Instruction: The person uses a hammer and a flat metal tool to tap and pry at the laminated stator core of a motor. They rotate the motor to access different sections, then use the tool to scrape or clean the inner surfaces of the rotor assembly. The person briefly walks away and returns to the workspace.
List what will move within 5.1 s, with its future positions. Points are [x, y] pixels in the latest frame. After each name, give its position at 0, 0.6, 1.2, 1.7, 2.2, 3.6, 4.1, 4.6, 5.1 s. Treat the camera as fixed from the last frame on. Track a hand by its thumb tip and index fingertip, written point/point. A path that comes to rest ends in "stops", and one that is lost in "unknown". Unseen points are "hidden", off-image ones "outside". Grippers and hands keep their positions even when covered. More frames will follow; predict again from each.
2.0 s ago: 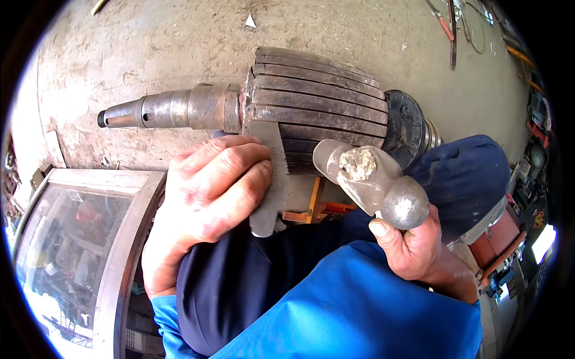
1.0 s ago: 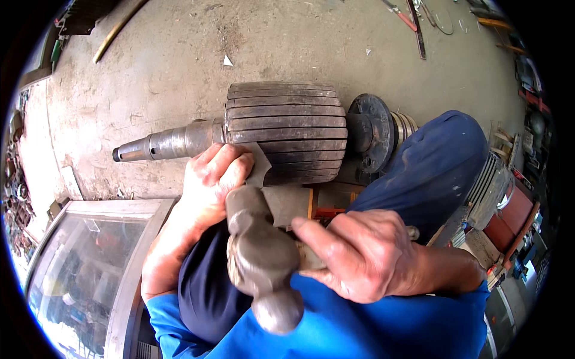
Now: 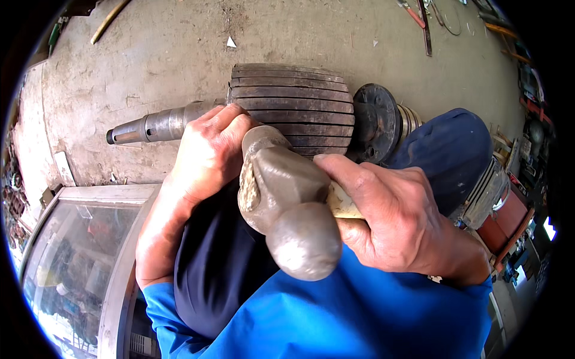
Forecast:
ball-peen hammer with pale handle: [310, 196] [363, 163] [351, 58] [345, 57] stops
flat serrated metal blade: [244, 157] [216, 177] [218, 164] [226, 140] [306, 133] [324, 132] [336, 134] [338, 134] [326, 134]
left hand: [249, 146]/[251, 133] [226, 178]/[213, 158] [217, 167]/[208, 152] [236, 161]/[233, 158] [195, 136]/[188, 126] [190, 149]/[184, 143] [188, 148]/[183, 142] [186, 146]/[181, 138] [183, 152]/[179, 146]
right hand: [329, 216]/[331, 165] [345, 190]/[344, 145] [354, 65]/[338, 39] [305, 88]/[290, 76] [330, 151]/[310, 119] [347, 136]/[336, 124] [360, 140]/[349, 127] [368, 142]/[363, 135] [356, 140]/[350, 131]

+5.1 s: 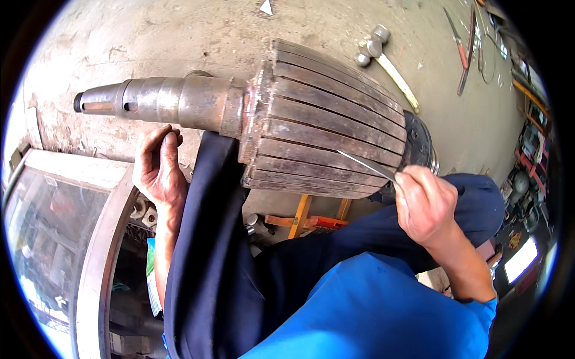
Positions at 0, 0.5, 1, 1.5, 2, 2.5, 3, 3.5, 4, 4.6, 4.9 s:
flat serrated metal blade: [370, 167] [369, 159] [356, 154] [389, 173] [417, 185] [403, 178] [430, 186] [456, 189] [463, 198] [466, 198] [452, 191]
left hand: [173, 137]/[168, 128] [168, 138]/[161, 130] [172, 138]/[164, 129] [173, 132]/[169, 120] [176, 128]/[171, 116] [180, 120]/[177, 107] [281, 179]/[317, 154] [275, 190]/[318, 158] [284, 181]/[316, 153] [279, 182]/[329, 154] [314, 166]/[340, 114]
right hand: [400, 185]/[401, 176] [392, 175]/[393, 167] [375, 166]/[371, 158] [419, 195]/[415, 181] [438, 206]/[439, 193] [427, 202]/[431, 197] [442, 200]/[447, 202] [467, 213]/[473, 204] [468, 212]/[475, 208] [475, 212]/[479, 201] [468, 202]/[466, 188]

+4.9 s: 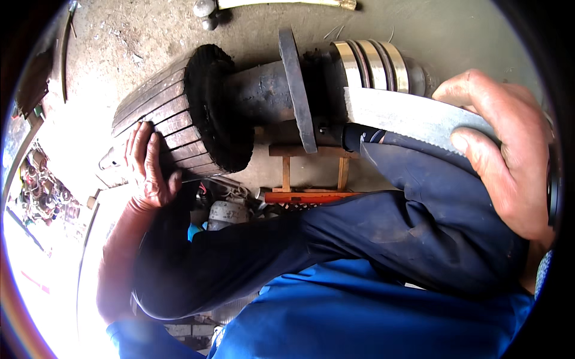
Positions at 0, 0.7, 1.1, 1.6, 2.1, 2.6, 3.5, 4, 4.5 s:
flat serrated metal blade: [420, 118] [393, 126] [376, 120] [338, 100] [90, 85] [154, 146] [95, 170] [112, 155] [120, 156]
left hand: [178, 168]/[154, 131] [216, 156]/[211, 141] [227, 203]/[232, 181] [223, 200]/[230, 179] [184, 202]/[186, 180] [186, 214]/[190, 198] [191, 211]/[203, 190] [194, 209]/[201, 185] [203, 209]/[207, 182]
right hand: [479, 135]/[462, 100] [453, 151]/[425, 108] [446, 146]/[417, 102] [435, 129]/[397, 83] [128, 78]/[102, 66] [190, 141]/[175, 139] [144, 183]/[136, 174] [150, 156]/[146, 148] [142, 145]/[138, 143]

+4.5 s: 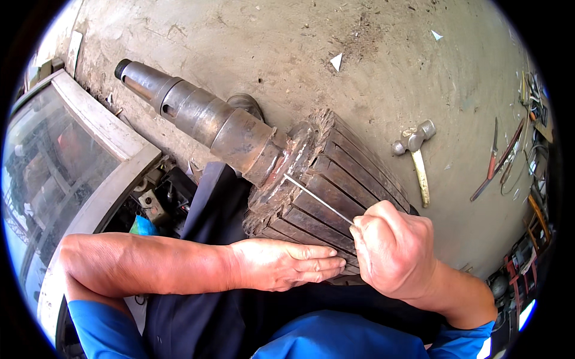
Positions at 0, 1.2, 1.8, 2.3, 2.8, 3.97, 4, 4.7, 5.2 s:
ball-peen hammer with pale handle: [418, 160] [418, 160] [418, 160] [418, 160] [418, 160] [434, 147] [440, 139] [322, 101] [215, 159]
flat serrated metal blade: [322, 202] [410, 239] [357, 193] [432, 234] [437, 154] [467, 133] stops
left hand: [296, 280]/[333, 271] [309, 275]/[334, 263] [301, 276]/[331, 264] [303, 268]/[335, 258] [319, 260]/[353, 247] [338, 261]/[364, 246] [341, 259]/[366, 243] [340, 263]/[364, 248] [341, 262]/[361, 245]
right hand: [363, 233]/[365, 229] [428, 260]/[436, 262] [373, 225]/[384, 223] [444, 256]/[452, 254] [446, 178]/[450, 175] [439, 153]/[447, 143] [444, 150]/[451, 139] [372, 108]/[402, 90] [290, 190]/[308, 114]

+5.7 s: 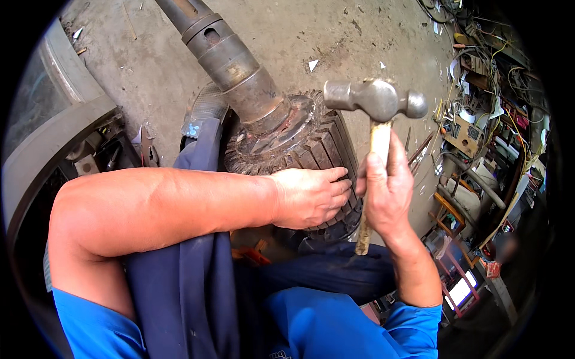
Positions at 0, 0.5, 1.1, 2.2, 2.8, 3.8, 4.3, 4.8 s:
ball-peen hammer with pale handle: [380, 144] [375, 149] [387, 189] [402, 212] [364, 207] stops
flat serrated metal blade: [388, 136] [388, 136] [388, 136] [388, 136] [388, 136] [393, 147] [358, 54] [412, 83]
left hand: [320, 217]/[330, 203] [321, 218]/[335, 203] [290, 144]/[290, 94] [308, 210]/[339, 180] [301, 199]/[333, 174] [321, 205]/[342, 182] [337, 209]/[351, 184] [334, 212]/[347, 191]
right hand: [371, 153]/[381, 125] [365, 167]/[379, 136] [376, 199]/[384, 181] [406, 219]/[407, 200] [366, 185]/[368, 184] [377, 148]/[382, 149] [339, 62]/[347, 63] [404, 84]/[405, 87]

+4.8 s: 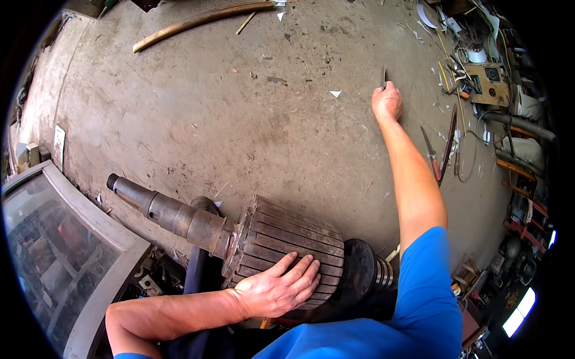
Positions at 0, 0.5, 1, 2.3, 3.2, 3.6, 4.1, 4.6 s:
flat serrated metal blade: [384, 79] hidden hidden [377, 215] [444, 240] [459, 309] [461, 305] [401, 84]
slotted motor rotor with shaft: [287, 252] [287, 252] [287, 252] [287, 252] [285, 230] [309, 212] [318, 190] [332, 181]
left hand: [299, 299]/[315, 275] [308, 294]/[318, 265] [306, 294]/[316, 266] [286, 280]/[307, 257] [333, 205]/[331, 178] [288, 249]/[312, 212] [278, 231]/[318, 182] [300, 220]/[343, 148]
right hand: [379, 86]/[384, 86] [271, 105]/[272, 110] [223, 153]/[226, 154] [374, 218]/[375, 215] [434, 238]/[435, 238] [452, 301]/[454, 300] [454, 293]/[459, 288] [402, 86]/[401, 83]

